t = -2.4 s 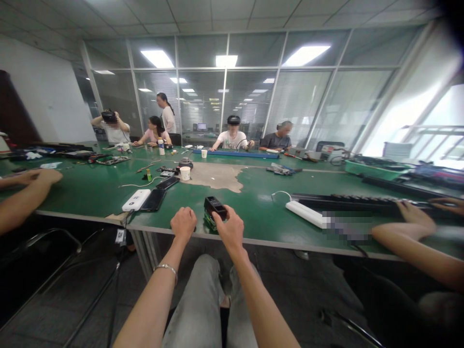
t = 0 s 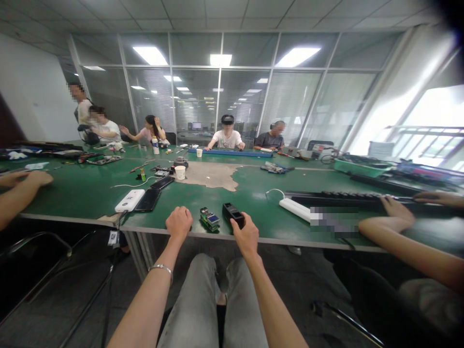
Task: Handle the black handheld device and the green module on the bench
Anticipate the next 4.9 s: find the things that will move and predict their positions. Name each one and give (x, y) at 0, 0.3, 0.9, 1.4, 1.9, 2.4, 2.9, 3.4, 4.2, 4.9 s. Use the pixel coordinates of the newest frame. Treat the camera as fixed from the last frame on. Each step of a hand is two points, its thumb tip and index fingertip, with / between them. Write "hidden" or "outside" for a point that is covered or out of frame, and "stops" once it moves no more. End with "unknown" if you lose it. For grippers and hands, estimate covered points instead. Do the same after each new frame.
black handheld device casing: (233, 214) (232, 214) (234, 213) (212, 208) (210, 217) (209, 216) (216, 198) (229, 214) (219, 202) (207, 211)
right hand: (234, 219)/(242, 212) (232, 220)/(248, 210) (236, 217)/(241, 213) (215, 214)/(220, 208) (212, 224)/(219, 213) (209, 224)/(216, 213) (217, 206)/(226, 197) (229, 220)/(236, 212) (221, 209)/(228, 203) (207, 215)/(215, 209)

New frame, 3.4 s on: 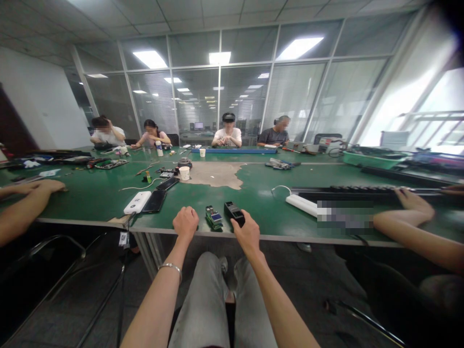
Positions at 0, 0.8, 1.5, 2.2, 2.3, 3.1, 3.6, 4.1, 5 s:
black handheld device casing: (234, 213) (224, 201) (212, 210) (212, 216) (212, 215) (235, 212) (233, 213) (219, 204) (213, 214)
right hand: (235, 219)/(242, 210) (226, 208)/(233, 201) (212, 215)/(220, 208) (210, 222)/(221, 212) (212, 221)/(219, 213) (236, 216)/(242, 210) (233, 219)/(242, 210) (220, 208)/(226, 202) (212, 222)/(220, 217)

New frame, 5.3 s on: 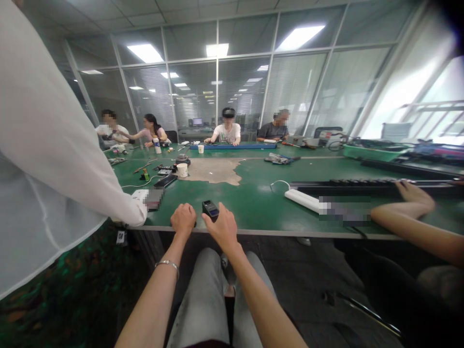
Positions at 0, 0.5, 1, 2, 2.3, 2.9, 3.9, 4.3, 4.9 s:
black handheld device casing: (210, 210) (213, 201) (239, 208) (238, 204) (217, 199) (208, 210) (210, 200) (233, 204) (234, 209)
right hand: (206, 215)/(221, 204) (213, 205)/(223, 196) (242, 209)/(252, 202) (238, 208)/(248, 200) (218, 205)/(226, 195) (209, 214)/(217, 202) (210, 205)/(217, 198) (233, 209)/(240, 202) (232, 215)/(245, 205)

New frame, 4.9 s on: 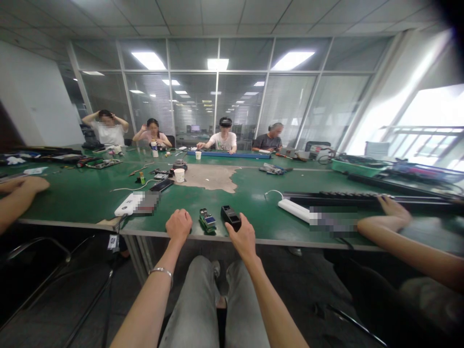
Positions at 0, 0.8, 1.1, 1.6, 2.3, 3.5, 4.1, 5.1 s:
black handheld device casing: (231, 217) (210, 207) (208, 211) (208, 218) (209, 214) (228, 217) (229, 215) (207, 216)
right hand: (229, 223)/(241, 213) (212, 213)/(217, 209) (208, 216)/(214, 213) (206, 226)/(216, 216) (208, 220)/(215, 215) (225, 223)/(240, 214) (230, 221)/(236, 217) (208, 223)/(217, 216)

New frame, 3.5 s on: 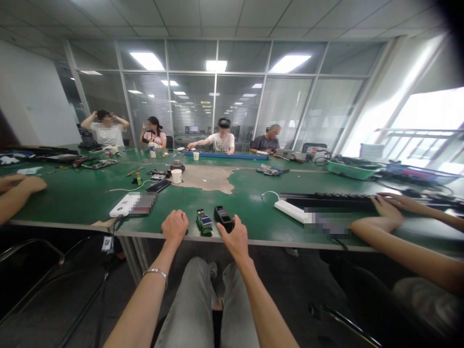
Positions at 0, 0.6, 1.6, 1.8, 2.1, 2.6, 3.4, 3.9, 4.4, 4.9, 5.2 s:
black handheld device casing: (223, 217) (225, 216) (203, 216) (203, 218) (202, 218) (204, 210) (225, 216) (225, 217) (224, 215) (208, 210) (204, 212)
right hand: (221, 224)/(236, 215) (225, 222)/(231, 218) (203, 224)/(212, 217) (201, 227)/(211, 217) (201, 225)/(211, 216) (203, 216)/(213, 208) (223, 222)/(233, 215) (222, 223)/(237, 215) (225, 220)/(232, 216) (207, 214)/(215, 211) (203, 215)/(212, 211)

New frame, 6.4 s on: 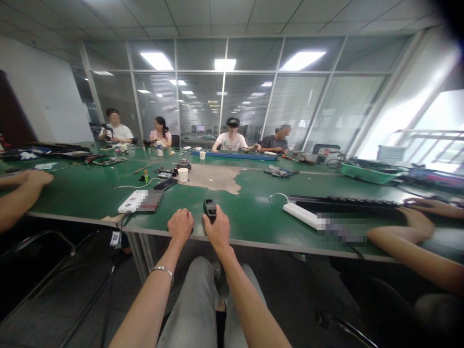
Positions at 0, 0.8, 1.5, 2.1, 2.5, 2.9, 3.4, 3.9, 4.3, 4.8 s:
black handheld device casing: (210, 210) (231, 214) (233, 214) (220, 202) (210, 207) (208, 214) (211, 216) (225, 199) (234, 213) (232, 215)
right hand: (207, 215)/(218, 205) (229, 220)/(238, 210) (231, 218)/(240, 209) (220, 205)/(225, 198) (208, 210)/(214, 203) (205, 220)/(214, 209) (210, 224)/(220, 213) (225, 208)/(234, 198) (235, 219)/(240, 212) (229, 223)/(243, 212)

